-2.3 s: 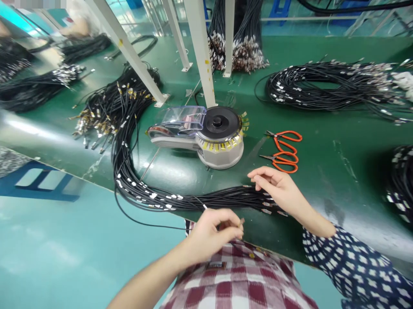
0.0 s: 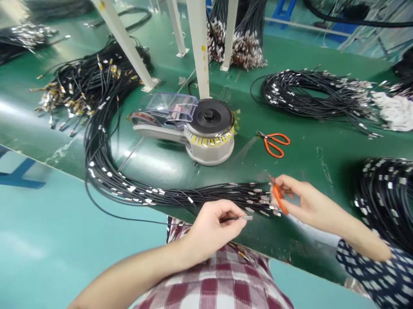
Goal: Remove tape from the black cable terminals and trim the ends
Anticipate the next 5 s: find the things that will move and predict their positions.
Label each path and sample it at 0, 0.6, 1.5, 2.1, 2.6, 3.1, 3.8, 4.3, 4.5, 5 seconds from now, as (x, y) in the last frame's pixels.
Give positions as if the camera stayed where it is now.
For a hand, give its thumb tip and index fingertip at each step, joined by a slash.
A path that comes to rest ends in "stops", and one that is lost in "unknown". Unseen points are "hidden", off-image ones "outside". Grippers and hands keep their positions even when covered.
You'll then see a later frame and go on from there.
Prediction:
orange-handled scissors: (277, 195) (279, 237) (275, 239) (276, 241) (275, 241) (274, 242) (276, 246) (276, 248) (276, 246) (276, 251)
black cable with metal terminal: (232, 220) (229, 230) (227, 234) (226, 236) (226, 237) (227, 237) stops
left hand: (248, 223)/(248, 224) (238, 233)/(239, 236) (237, 235)/(238, 239) (236, 239)/(239, 242) (237, 239)/(239, 244) (237, 240)/(240, 244) (238, 242)/(239, 249) stops
right hand: (274, 197)/(274, 199) (272, 232)/(294, 235) (279, 232)/(295, 238) (275, 235)/(289, 237) (281, 233)/(296, 242) (278, 233)/(292, 243) (286, 239)/(299, 251) (278, 243)/(296, 252) (286, 241)/(301, 253) (277, 243)/(291, 253)

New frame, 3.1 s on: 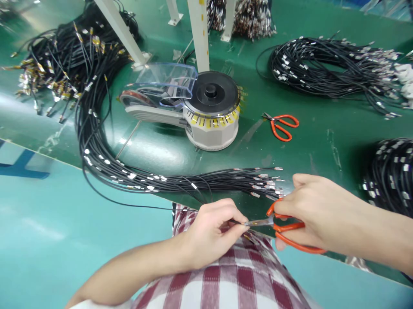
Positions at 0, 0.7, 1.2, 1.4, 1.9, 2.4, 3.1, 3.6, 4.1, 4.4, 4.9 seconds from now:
orange-handled scissors: (285, 227) (285, 230) (285, 232) (285, 231) (285, 234) (286, 232) (284, 236) (287, 154) (283, 152) stops
black cable with metal terminal: (234, 222) (235, 224) (236, 225) (236, 225) (235, 224) (236, 226) (235, 225) (226, 199) (220, 196) (223, 207) (228, 204)
left hand: (244, 225)/(248, 229) (245, 227)/(247, 233) (247, 229)/(247, 233) (248, 229)/(248, 235) (247, 229)/(248, 233) (249, 231)/(248, 237) (247, 230)/(247, 237) (238, 196)/(240, 200) (228, 185)/(229, 180) (235, 190)/(242, 196) (233, 191)/(241, 199)
right hand: (287, 217)/(303, 227) (295, 223)/(309, 235) (286, 227)/(306, 236) (295, 225)/(311, 236) (285, 227)/(300, 236) (296, 227)/(311, 237) (284, 236)/(303, 248) (279, 155)/(285, 158) unknown

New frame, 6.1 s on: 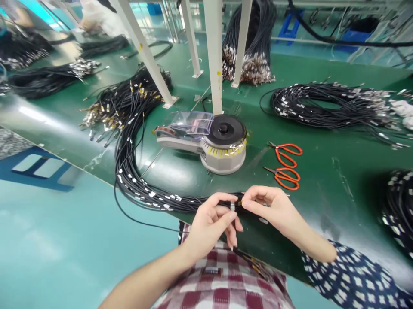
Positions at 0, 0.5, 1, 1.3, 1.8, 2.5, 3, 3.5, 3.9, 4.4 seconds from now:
black cable with metal terminal: (232, 221) (233, 223) (232, 224) (232, 223) (230, 225) (230, 227) (231, 235) (252, 260) hidden hidden
black cable with metal terminal: hidden hidden hidden hidden hidden hidden hidden hidden (260, 199) (244, 215)
small yellow tape strip: (240, 203) (234, 211) (234, 212) (234, 211) (231, 209) (231, 211) (231, 221) hidden hidden hidden
left hand: (239, 211)/(235, 202) (239, 214)/(235, 203) (241, 213)/(236, 202) (235, 208)/(236, 202) (237, 212)/(229, 215) (238, 217)/(228, 216) (235, 226)/(232, 229) (254, 262)/(261, 263) (245, 212)/(252, 198) (249, 225)/(246, 224)
right hand: (241, 202)/(245, 208) (235, 209)/(240, 215) (235, 208)/(241, 216) (236, 207)/(239, 215) (234, 206)/(236, 213) (234, 207)/(236, 214) (231, 222)/(233, 223) (272, 193)/(268, 194) (286, 202)/(273, 199) (254, 193)/(251, 193)

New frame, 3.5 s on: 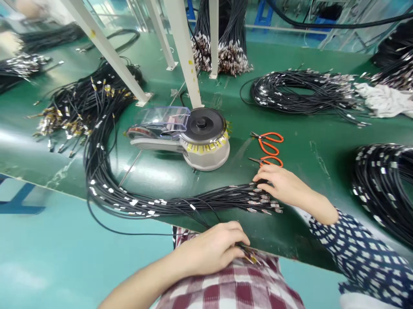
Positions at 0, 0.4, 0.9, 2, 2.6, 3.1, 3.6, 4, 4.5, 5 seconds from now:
black cable with metal terminal: hidden (245, 190) (230, 208) (225, 225) (228, 215) (228, 218) (226, 220) (225, 217) (224, 220) (221, 225)
small yellow tape strip: hidden hidden hidden (228, 124) (228, 205) (228, 208) (227, 208) (227, 205) (226, 207) (224, 208)
left hand: (245, 250)/(252, 249) (231, 205)/(237, 190) (237, 216)/(234, 216) (232, 213)/(231, 220) (235, 212)/(229, 198) (235, 215)/(230, 200) (227, 204)/(230, 200) (231, 212)/(222, 214) (229, 209)/(228, 216) (229, 209)/(223, 214)
right hand: (259, 181)/(254, 183) (269, 189)/(257, 188) (237, 185)/(235, 185) (231, 124)/(231, 127) (230, 204)/(233, 211) (230, 205)/(234, 212) (229, 205)/(235, 214) (231, 204)/(231, 210) (225, 203)/(230, 207) (225, 204)/(228, 210)

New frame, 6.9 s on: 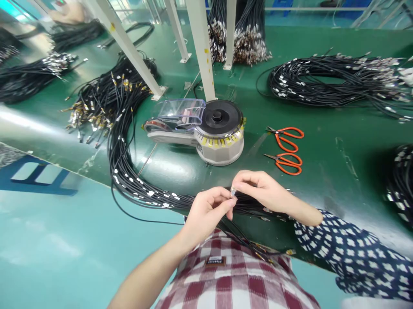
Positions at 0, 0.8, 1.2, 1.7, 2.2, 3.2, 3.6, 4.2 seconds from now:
orange-handled scissors: (286, 162) (286, 172) (286, 218) (283, 221) (282, 222) (282, 221) (281, 220) (281, 225)
black cable with metal terminal: (228, 201) (229, 209) (239, 212) (240, 216) (239, 218) stops
left hand: (236, 198)/(234, 203) (243, 207)/(246, 209) (241, 211)/(246, 213) (241, 213)/(245, 216) (241, 215)/(245, 219) (241, 217)/(245, 221) stops
right hand: (233, 184)/(236, 194) (291, 177)/(284, 172) (280, 229)/(285, 217) (278, 216)/(297, 223) (281, 223)/(299, 226) (276, 216)/(297, 227) (278, 220)/(299, 225) (279, 227)/(299, 228)

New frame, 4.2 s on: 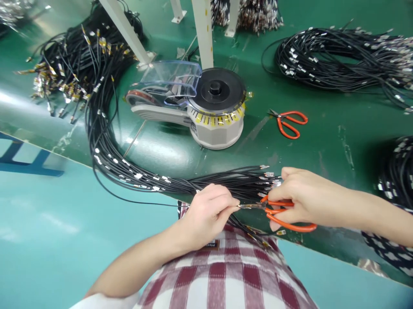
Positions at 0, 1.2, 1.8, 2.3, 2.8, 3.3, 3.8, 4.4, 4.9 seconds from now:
orange-handled scissors: (277, 211) hidden (288, 146) stops
black cable with metal terminal: (235, 207) (218, 192) (220, 197) (219, 190) (220, 193) (219, 193) (219, 192) (218, 191) (214, 190)
small yellow tape strip: hidden hidden (249, 102) (228, 170) (222, 181) (221, 181) (220, 180) (222, 181) (216, 179)
left hand: (237, 203)/(241, 209) (227, 184)/(222, 185) (231, 188)/(218, 193) (227, 184)/(224, 176) (227, 184)/(224, 177) (227, 184)/(223, 177) (227, 182)/(223, 176) (228, 187)/(219, 183) (220, 181)/(216, 187)

